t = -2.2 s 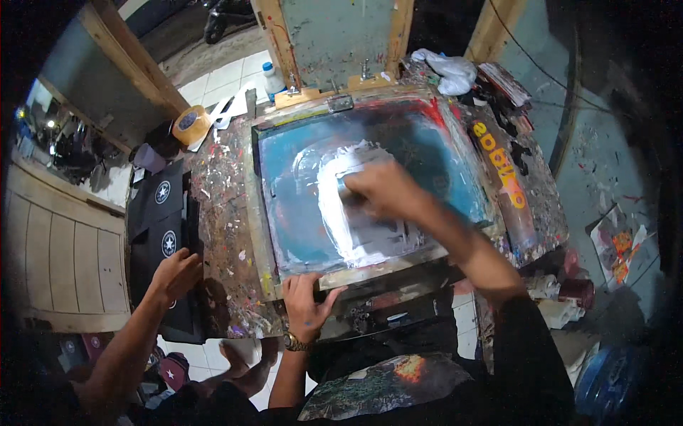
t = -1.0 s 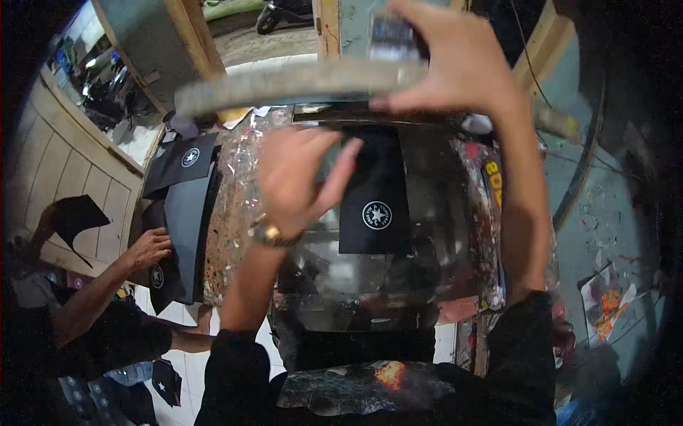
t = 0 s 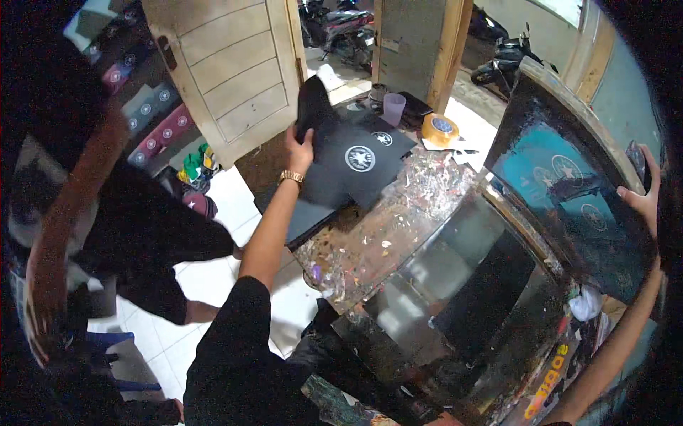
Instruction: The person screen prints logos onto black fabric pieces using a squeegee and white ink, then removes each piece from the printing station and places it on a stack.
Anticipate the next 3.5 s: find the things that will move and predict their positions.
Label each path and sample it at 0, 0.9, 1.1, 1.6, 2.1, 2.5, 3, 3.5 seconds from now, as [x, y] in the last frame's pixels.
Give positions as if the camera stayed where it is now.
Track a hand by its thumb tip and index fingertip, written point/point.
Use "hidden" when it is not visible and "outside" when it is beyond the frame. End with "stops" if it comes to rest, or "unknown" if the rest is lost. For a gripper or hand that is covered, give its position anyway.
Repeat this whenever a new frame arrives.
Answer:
small squeegee: [638, 165] hidden hidden [479, 336] [506, 290] [478, 319] [496, 307] [464, 353]
wooden printing screen with blue mesh: [571, 186] [582, 212] [579, 216] [499, 318] [494, 313] [490, 307] [492, 313] [504, 310]
right hand: [630, 191]/[645, 147] [614, 177]/[635, 126] [607, 195]/[636, 138] [463, 332]/[484, 324] [489, 287]/[506, 284] [468, 311]/[486, 307] [483, 297]/[496, 295] [439, 357]/[469, 343]

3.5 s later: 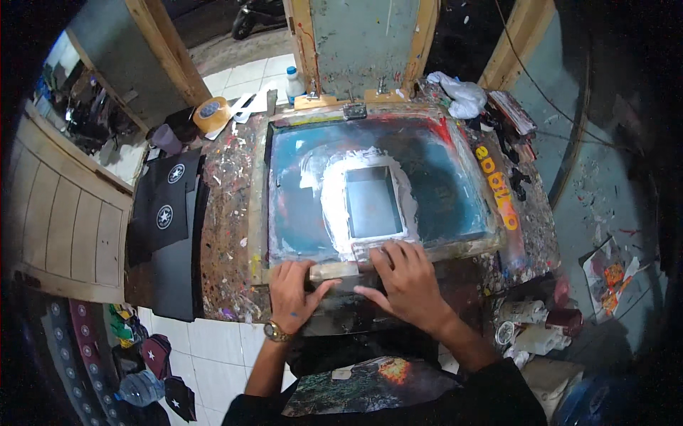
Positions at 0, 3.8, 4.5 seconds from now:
small squeegee: [380, 259] hidden [379, 229]
wooden printing screen with blue mesh: [376, 192] [348, 50] [382, 193]
left hand: [334, 281]/[310, 262] [346, 249]/[338, 204] [334, 283]/[311, 253]
right hand: [366, 281]/[372, 250] outside [364, 238]/[375, 212]

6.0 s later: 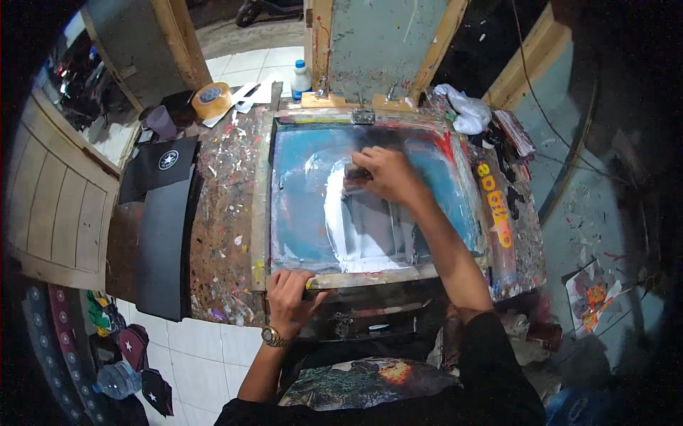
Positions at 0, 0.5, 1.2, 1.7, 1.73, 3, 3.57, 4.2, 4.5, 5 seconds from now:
small squeegee: [366, 178] [369, 161] [399, 182] [364, 150] [361, 154] [375, 253] [369, 247] [377, 244] [363, 172] [370, 258]
right hand: [352, 180]/[360, 160] [355, 172]/[360, 154] [399, 161]/[409, 167] [352, 162]/[349, 145] [350, 165]/[347, 150] [375, 263]/[367, 252] [373, 259]/[365, 245] [385, 251]/[371, 239] [356, 176]/[355, 161] [360, 263]/[367, 254]

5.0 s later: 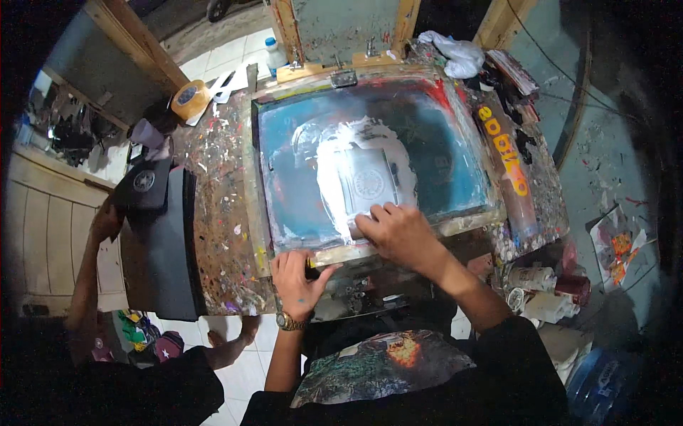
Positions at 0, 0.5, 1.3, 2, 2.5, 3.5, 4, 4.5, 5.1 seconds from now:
small squeegee: [372, 225] [363, 155] [368, 203] [360, 156] [376, 232] hidden hidden hidden [387, 226]
wooden printing screen with blue mesh: [371, 167] [373, 163] [367, 166] [365, 165] [369, 164] [315, 21] [315, 20] [314, 20] [356, 162]
black fabric piece: hidden hidden hidden hidden hidden [354, 158] [169, 229] [182, 229] [182, 229]
left hand: [334, 267]/[311, 256] [337, 267]/[313, 258] [336, 269]/[312, 260] [336, 268]/[312, 259] [335, 264]/[311, 255] [335, 124]/[317, 111] [134, 243]/[132, 249] [178, 311]/[163, 317] [212, 311]/[190, 319]
right hand: [363, 231]/[368, 221] [352, 160]/[353, 149] [360, 209]/[361, 198] [354, 167]/[356, 149] [373, 241]/[370, 230] outside unknown

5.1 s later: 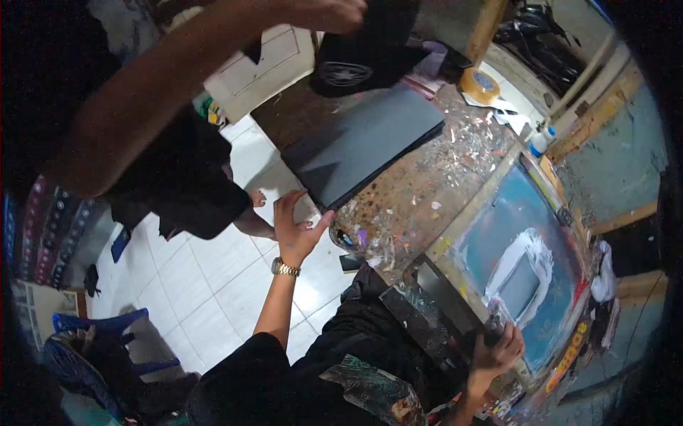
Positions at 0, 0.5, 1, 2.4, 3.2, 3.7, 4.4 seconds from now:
stack of grey fabric pieces: [363, 144] [363, 144] [361, 142] [359, 144] [356, 108] [345, 123] [355, 139]
left hand: [328, 214]/[305, 193] [335, 215]/[311, 197] [335, 216]/[310, 198] [302, 168]/[301, 157] [296, 132]/[290, 133] [288, 133]/[282, 130] [309, 167]/[305, 173]
right hand: [484, 330]/[511, 321] [395, 243]/[394, 222] [343, 196]/[339, 187] [450, 114]/[426, 135] [417, 108]/[415, 110] [409, 102]/[408, 101] [400, 82]/[416, 70]

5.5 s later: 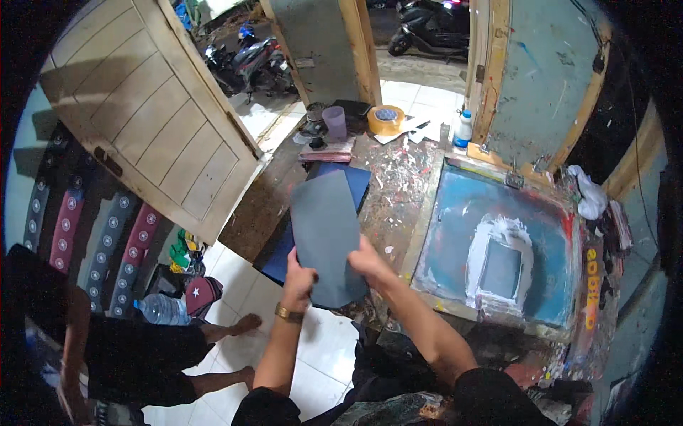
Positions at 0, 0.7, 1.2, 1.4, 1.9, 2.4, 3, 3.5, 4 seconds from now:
stack of grey fabric pieces: [328, 236] [334, 220] [341, 226] [351, 219] [354, 229] [349, 246] [345, 257] [357, 277] [355, 280]
left hand: [316, 273]/[307, 248] [375, 262]/[339, 250] [382, 262]/[329, 242] [388, 264]/[329, 242] [392, 278]/[328, 255] [313, 308]/[303, 297] [314, 313]/[307, 307] [329, 321]/[323, 317] [305, 330]/[313, 324]
right hand: [340, 257]/[341, 239] [372, 207]/[363, 139] [287, 180]/[288, 108] [355, 200]/[388, 183] [357, 213]/[380, 189] [386, 204]/[380, 193] [391, 217]/[382, 205] [372, 227]/[378, 217] [484, 330]/[512, 298]

